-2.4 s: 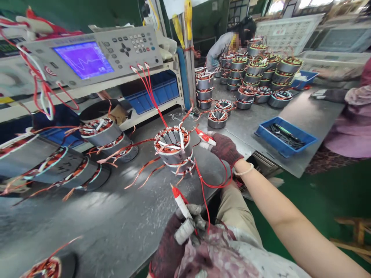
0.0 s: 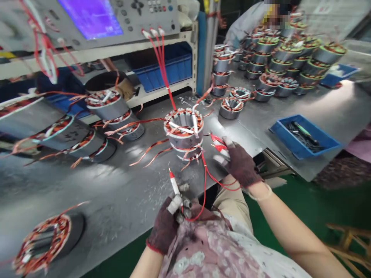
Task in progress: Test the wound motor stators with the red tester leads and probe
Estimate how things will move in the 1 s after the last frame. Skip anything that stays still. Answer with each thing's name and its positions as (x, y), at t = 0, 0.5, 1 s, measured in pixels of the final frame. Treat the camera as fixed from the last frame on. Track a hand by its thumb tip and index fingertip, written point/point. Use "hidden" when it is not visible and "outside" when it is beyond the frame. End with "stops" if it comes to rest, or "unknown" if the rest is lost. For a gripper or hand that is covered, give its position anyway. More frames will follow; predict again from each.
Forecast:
red and white test probe with lead: (174, 184) (157, 176) (157, 176)
red test probe with lead: (219, 147) (198, 171) hidden
left hand: (182, 195)/(186, 189) (165, 189)/(171, 181) (163, 190)/(172, 183)
right hand: (215, 155)/(220, 140) (204, 177)/(188, 170) unknown

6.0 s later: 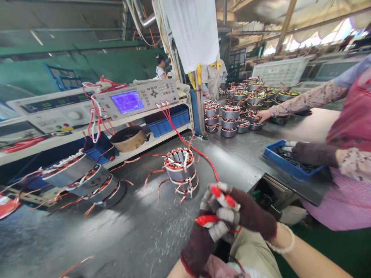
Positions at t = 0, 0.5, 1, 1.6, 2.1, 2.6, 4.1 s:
red and white test probe with lead: (208, 221) (185, 235) (183, 234) (154, 196) (138, 176) (141, 175) (186, 225)
red test probe with lead: (228, 202) (201, 143) (217, 140) (206, 149) (174, 169) (171, 170) (212, 163)
red and white test clip with lead: (219, 195) (197, 142) (211, 138) (199, 142) (198, 146) (198, 146) (207, 160)
left hand: (224, 221)/(217, 197) (202, 236)/(209, 219) (197, 242)/(205, 223) (158, 209)/(171, 207) (143, 189)/(157, 179) (146, 188)/(158, 176) (195, 245)/(197, 231)
right hand: (221, 206)/(215, 184) (193, 154)/(193, 145) (208, 148)/(210, 140) (205, 155)/(202, 142) (180, 181)/(172, 176) (177, 183)/(170, 178) (211, 170)/(213, 161)

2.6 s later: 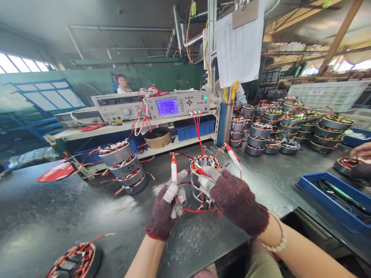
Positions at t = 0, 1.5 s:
red and white test probe with lead: (174, 170) (204, 232)
red test probe with lead: (202, 172) (235, 177)
red and white test clip with lead: (232, 154) (231, 172)
left hand: (178, 182)/(185, 175) (214, 256)/(215, 243)
right hand: (206, 186)/(200, 180) (234, 184)/(236, 175)

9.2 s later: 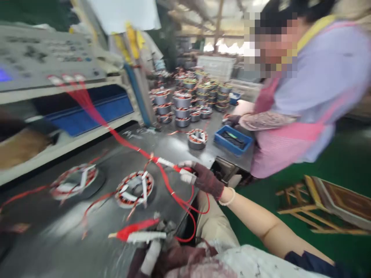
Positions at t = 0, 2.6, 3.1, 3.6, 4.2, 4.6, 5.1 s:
red and white test probe with lead: (138, 234) (102, 258) stops
red test probe with lead: (183, 170) (169, 163) (184, 173) (185, 169) (191, 165) outside (175, 184)
red and white test clip with lead: (166, 163) (163, 163) (182, 175) (184, 169) (184, 164) (109, 261) (174, 189)
wound motor stator: (135, 190) hidden (176, 139) (200, 122) (204, 115) stops
right hand: (182, 180)/(180, 169) (162, 171)/(164, 175) (189, 185)/(181, 172) (187, 179)/(182, 165) (184, 173)/(184, 166) outside/(108, 263) (175, 189)/(175, 178)

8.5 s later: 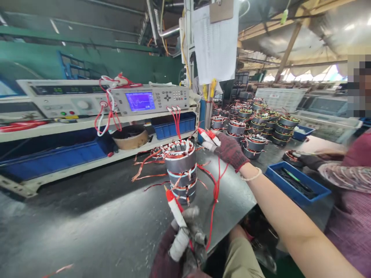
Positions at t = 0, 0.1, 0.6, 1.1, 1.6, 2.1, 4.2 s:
red and white test probe with lead: (175, 208) (167, 203) (137, 192) (139, 189) (137, 196) (143, 193) (183, 216)
red test probe with lead: (213, 137) (216, 143) (172, 160) (177, 158) (172, 163) (174, 162) (220, 160)
red and white test clip with lead: (205, 137) (207, 140) (203, 142) (203, 142) (203, 142) (203, 142) (213, 158)
left hand: (186, 231)/(191, 218) (178, 221)/(185, 212) (158, 204)/(169, 199) (158, 193)/(168, 190) (155, 205)/(168, 198) (153, 202)/(167, 195) (184, 239)/(187, 231)
right hand: (207, 144)/(212, 135) (209, 147)/(213, 135) (184, 172)/(171, 166) (187, 170)/(172, 164) (183, 176)/(171, 170) (185, 173)/(172, 168) (212, 163)/(213, 163)

